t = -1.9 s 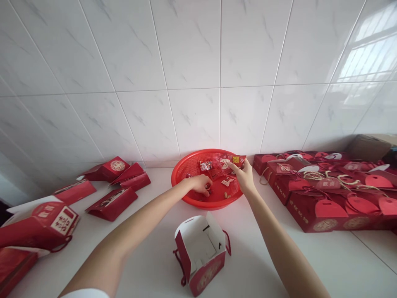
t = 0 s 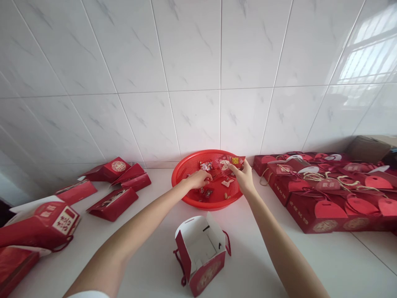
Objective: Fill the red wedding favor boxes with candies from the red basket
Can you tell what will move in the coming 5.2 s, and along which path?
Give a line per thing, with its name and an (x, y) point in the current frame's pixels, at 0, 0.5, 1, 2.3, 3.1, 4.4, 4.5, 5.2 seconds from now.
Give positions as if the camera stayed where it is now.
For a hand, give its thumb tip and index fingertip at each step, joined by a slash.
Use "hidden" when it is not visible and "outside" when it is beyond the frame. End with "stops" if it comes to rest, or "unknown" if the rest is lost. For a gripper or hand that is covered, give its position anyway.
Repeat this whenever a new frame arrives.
red LOVE snack packet with yellow label: (237, 161) (237, 162) (238, 162) (223, 167) (224, 167) (224, 169) (223, 168) (221, 189)
red snack pouch with pale illustration: (225, 163) (224, 164) (225, 163) (215, 169) (214, 170) (216, 172) (215, 172) (208, 201)
bunch of small red wrapped candies: hidden hidden (209, 169) (207, 171) (204, 171) (210, 175) (209, 174) (196, 204)
left hand: (208, 182)/(211, 184) (208, 181)/(210, 183) (211, 175)/(214, 163) (212, 172)/(215, 168) (211, 171)/(208, 174) (210, 170)/(210, 170) (212, 174)/(210, 170) (201, 212)/(201, 198)
right hand: (228, 162)/(232, 161) (228, 163)/(232, 161) (228, 162)/(232, 161) (214, 173)/(218, 168) (213, 175)/(216, 168) (213, 179)/(218, 169) (212, 178)/(217, 169) (211, 205)/(221, 197)

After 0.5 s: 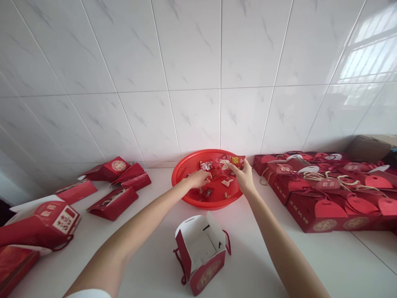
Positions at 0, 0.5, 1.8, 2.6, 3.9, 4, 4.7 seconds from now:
red LOVE snack packet with yellow label: (237, 161) (238, 161) (223, 166) (224, 167) (224, 168) (223, 168) (221, 188)
red snack pouch with pale illustration: (225, 163) (225, 163) (215, 169) (214, 170) (216, 172) (215, 171) (209, 200)
bunch of small red wrapped candies: hidden (209, 169) (207, 171) (204, 170) (210, 174) (209, 174) (196, 203)
left hand: (208, 180)/(210, 182) (211, 174)/(214, 163) (212, 171)/(215, 167) (211, 171)/(208, 174) (210, 169)/(210, 169) (212, 173)/(210, 169) (202, 211)/(201, 197)
right hand: (228, 162)/(232, 160) (228, 161)/(232, 160) (214, 172)/(218, 168) (214, 174)/(216, 168) (213, 178)/(218, 169) (213, 178)/(217, 168) (212, 204)/(221, 197)

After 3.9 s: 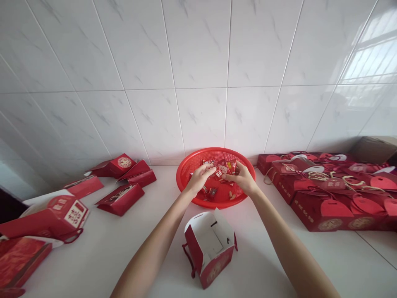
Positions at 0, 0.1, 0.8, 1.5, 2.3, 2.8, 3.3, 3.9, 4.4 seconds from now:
open red favor box with cord handles: (210, 247) (210, 247) (210, 247) (210, 247) (209, 261) (214, 266) (201, 290) (201, 288) (205, 283)
red LOVE snack packet with yellow label: (231, 166) (230, 166) (232, 185) (220, 211) (211, 271) (214, 267) outside outside (208, 290)
red snack pouch with pale illustration: (223, 170) (222, 169) (219, 196) (208, 229) hidden hidden hidden hidden hidden
bunch of small red wrapped candies: (216, 172) (216, 171) (207, 199) hidden hidden hidden hidden hidden hidden
left hand: (217, 167)/(216, 167) (219, 171)/(217, 167) (213, 207)/(211, 193) (201, 231)/(200, 235) (187, 276)/(206, 237) (201, 243)/(214, 216) (195, 212)/(204, 216) (200, 200)/(210, 202) (206, 199)/(216, 192)
right hand: (221, 176)/(225, 167) (220, 175)/(224, 166) (223, 200)/(232, 193) (213, 229)/(225, 221) (215, 276)/(203, 288) (223, 266)/(218, 271) outside outside/(212, 295) (223, 285)/(220, 282)

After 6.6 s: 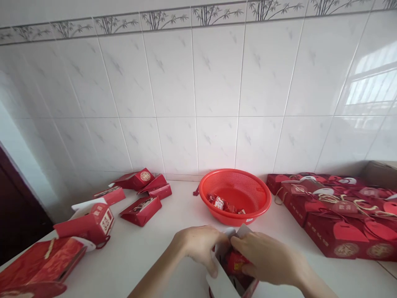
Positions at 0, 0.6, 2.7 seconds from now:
open red favor box with cord handles: (233, 269) (235, 266) (243, 267)
red LOVE snack packet with yellow label: (238, 264) (238, 261) (249, 242)
left hand: (214, 282)/(223, 259) (217, 283)/(228, 256) (217, 203)/(205, 210)
right hand: (247, 267)/(239, 257) (247, 263)/(238, 256) (247, 239)/(246, 237)

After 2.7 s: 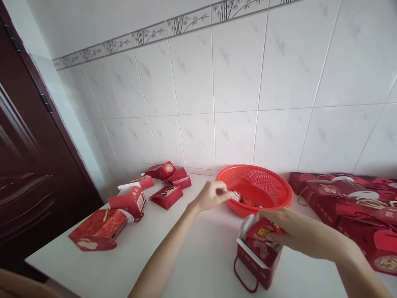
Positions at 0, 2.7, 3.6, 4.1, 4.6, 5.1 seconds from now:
red LOVE snack packet with yellow label: (265, 231) (298, 202) (267, 193) (261, 180) (257, 182) (255, 185)
left hand: (233, 193)/(222, 198) (207, 192)/(207, 194) (259, 186)/(259, 186) (255, 182)/(256, 180) (259, 186)/(257, 178) (253, 182)/(248, 173)
right hand: (263, 228)/(262, 227) (294, 200)/(293, 199) (266, 191)/(266, 194) (272, 189)/(263, 182) (268, 188)/(269, 190) (265, 178)/(269, 190)

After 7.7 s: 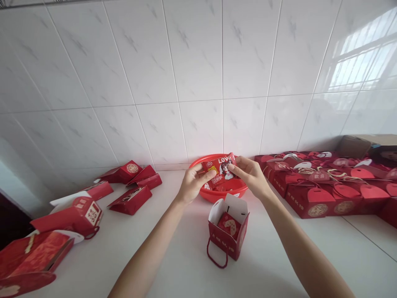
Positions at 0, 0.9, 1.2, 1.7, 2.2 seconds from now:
red LOVE snack packet with yellow label: (220, 170) (220, 171) (219, 172) (238, 185) (231, 213)
left hand: (217, 170)/(218, 165) (215, 167)/(219, 168) (213, 171)/(214, 167) (224, 207)/(223, 211) (210, 231)/(224, 207)
right hand: (228, 165)/(229, 169) (231, 164)/(234, 177) (228, 169)/(243, 179) (243, 175)/(253, 185) (234, 196)/(241, 204)

